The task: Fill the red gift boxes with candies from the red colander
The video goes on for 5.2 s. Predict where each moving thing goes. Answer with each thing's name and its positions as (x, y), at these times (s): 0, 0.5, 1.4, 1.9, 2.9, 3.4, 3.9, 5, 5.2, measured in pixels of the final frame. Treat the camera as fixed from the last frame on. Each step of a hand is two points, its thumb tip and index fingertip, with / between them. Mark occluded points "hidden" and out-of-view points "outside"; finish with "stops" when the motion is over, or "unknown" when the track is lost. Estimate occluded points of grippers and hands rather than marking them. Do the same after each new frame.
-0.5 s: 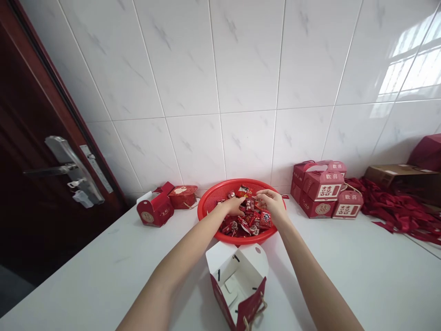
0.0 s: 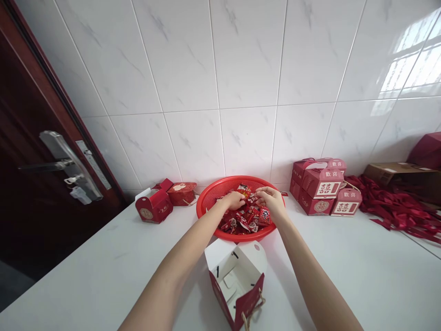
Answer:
handful of red wrapped candies: hidden (253, 192) (263, 191) (262, 194) (261, 195) (268, 191) hidden (248, 201) (246, 202)
left hand: (249, 204)/(247, 200) (254, 190)/(248, 197) (247, 223)/(257, 211) (251, 224)/(255, 213) (256, 185)/(248, 189) (258, 193)/(256, 198) (264, 221)/(264, 218) (226, 196)/(217, 185) (227, 198)/(221, 188)
right hand: (257, 193)/(257, 192) (252, 196)/(254, 190) (263, 193)/(268, 189) (257, 192)/(263, 187) (259, 183)/(259, 188) (269, 179)/(269, 186) unknown

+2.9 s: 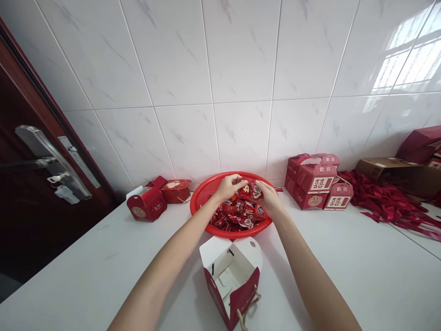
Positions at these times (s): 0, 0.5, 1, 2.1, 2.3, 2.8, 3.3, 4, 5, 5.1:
handful of red wrapped candies: (256, 191) (263, 187) hidden (242, 198) (240, 199) (244, 200) (250, 197) (251, 207) (230, 221) (230, 220)
red candy packet with black and white lettering: hidden hidden hidden (214, 192) (213, 195) (212, 207) (214, 203) (220, 226) (222, 301) (222, 301)
left hand: (251, 181)/(243, 185) (253, 189)/(251, 195) (259, 217)/(259, 213) (220, 193)/(212, 182) (221, 195)/(215, 184) (225, 197)/(226, 200) (230, 201)/(227, 195) (228, 216)/(230, 217) (223, 238)/(230, 229) (226, 231)/(233, 222)
right hand: (254, 180)/(254, 184) (264, 175)/(264, 182) unknown

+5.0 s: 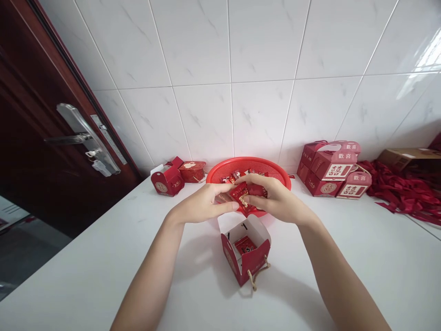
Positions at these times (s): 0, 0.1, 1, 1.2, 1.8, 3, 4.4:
handful of red wrapped candies: (248, 193) (248, 192) (264, 192) (267, 198) (251, 182) (245, 260) hidden
left hand: (242, 207)/(248, 201) (244, 202)/(250, 195) (240, 220)/(238, 231) (245, 205)/(249, 210) (251, 187)/(248, 201) (229, 247)/(228, 237) (240, 255)/(233, 239)
right hand: (247, 196)/(234, 188) (248, 190)/(236, 183) (259, 181)/(252, 177) (258, 182)/(256, 179) (255, 171)/(253, 166) (269, 251)/(257, 231) (268, 238)/(265, 231)

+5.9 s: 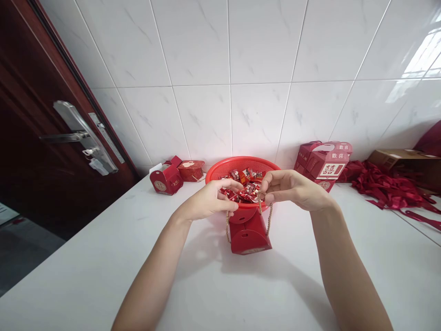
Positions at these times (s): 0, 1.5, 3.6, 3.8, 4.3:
red gift box with beige rope handles: (249, 230) (291, 215) (348, 182) stops
left hand: (238, 207)/(244, 191) (267, 204)/(263, 187) (247, 195)/(240, 206) stops
right hand: (265, 201)/(265, 193) (288, 174)/(290, 168) (361, 175)/(361, 172) (345, 181)/(349, 177) (341, 168)/(345, 169)

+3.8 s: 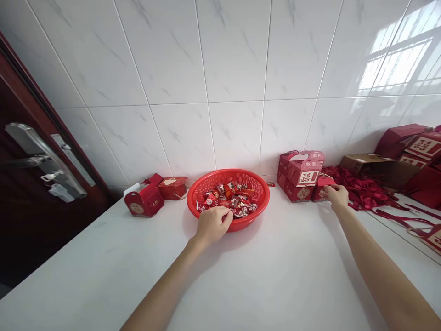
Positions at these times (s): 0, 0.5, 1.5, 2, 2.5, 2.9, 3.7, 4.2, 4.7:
red gift box with red cord handles: (144, 200) (144, 200) (158, 214) (166, 222) (235, 278) (253, 258) (248, 271) (239, 277) (236, 265)
right hand: (322, 187)/(325, 183) (316, 177)/(319, 177) outside (215, 294)/(214, 290) (241, 238)/(245, 251) (259, 258)/(265, 267) (268, 252)/(259, 243) (247, 277)/(251, 253) (251, 254)/(248, 239)

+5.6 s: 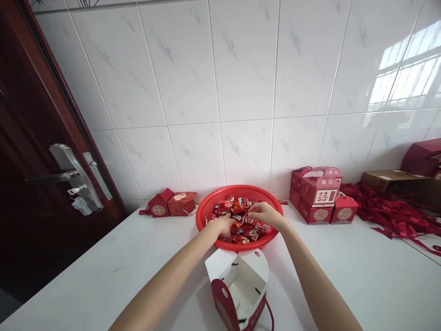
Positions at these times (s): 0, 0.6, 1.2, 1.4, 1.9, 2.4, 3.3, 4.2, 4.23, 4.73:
small bunch of red wrapped candies: hidden (246, 220) (245, 215) (246, 214) (257, 206) (259, 204) (262, 204) (253, 204) stops
right hand: (250, 215)/(249, 217) (249, 215)/(249, 218) (244, 219)/(245, 214) (249, 218)/(250, 212) (254, 212)/(257, 207) (257, 210)/(259, 204) (261, 201)/(263, 199) (259, 201)/(261, 200) (259, 200)/(261, 200) (255, 199)/(257, 201)

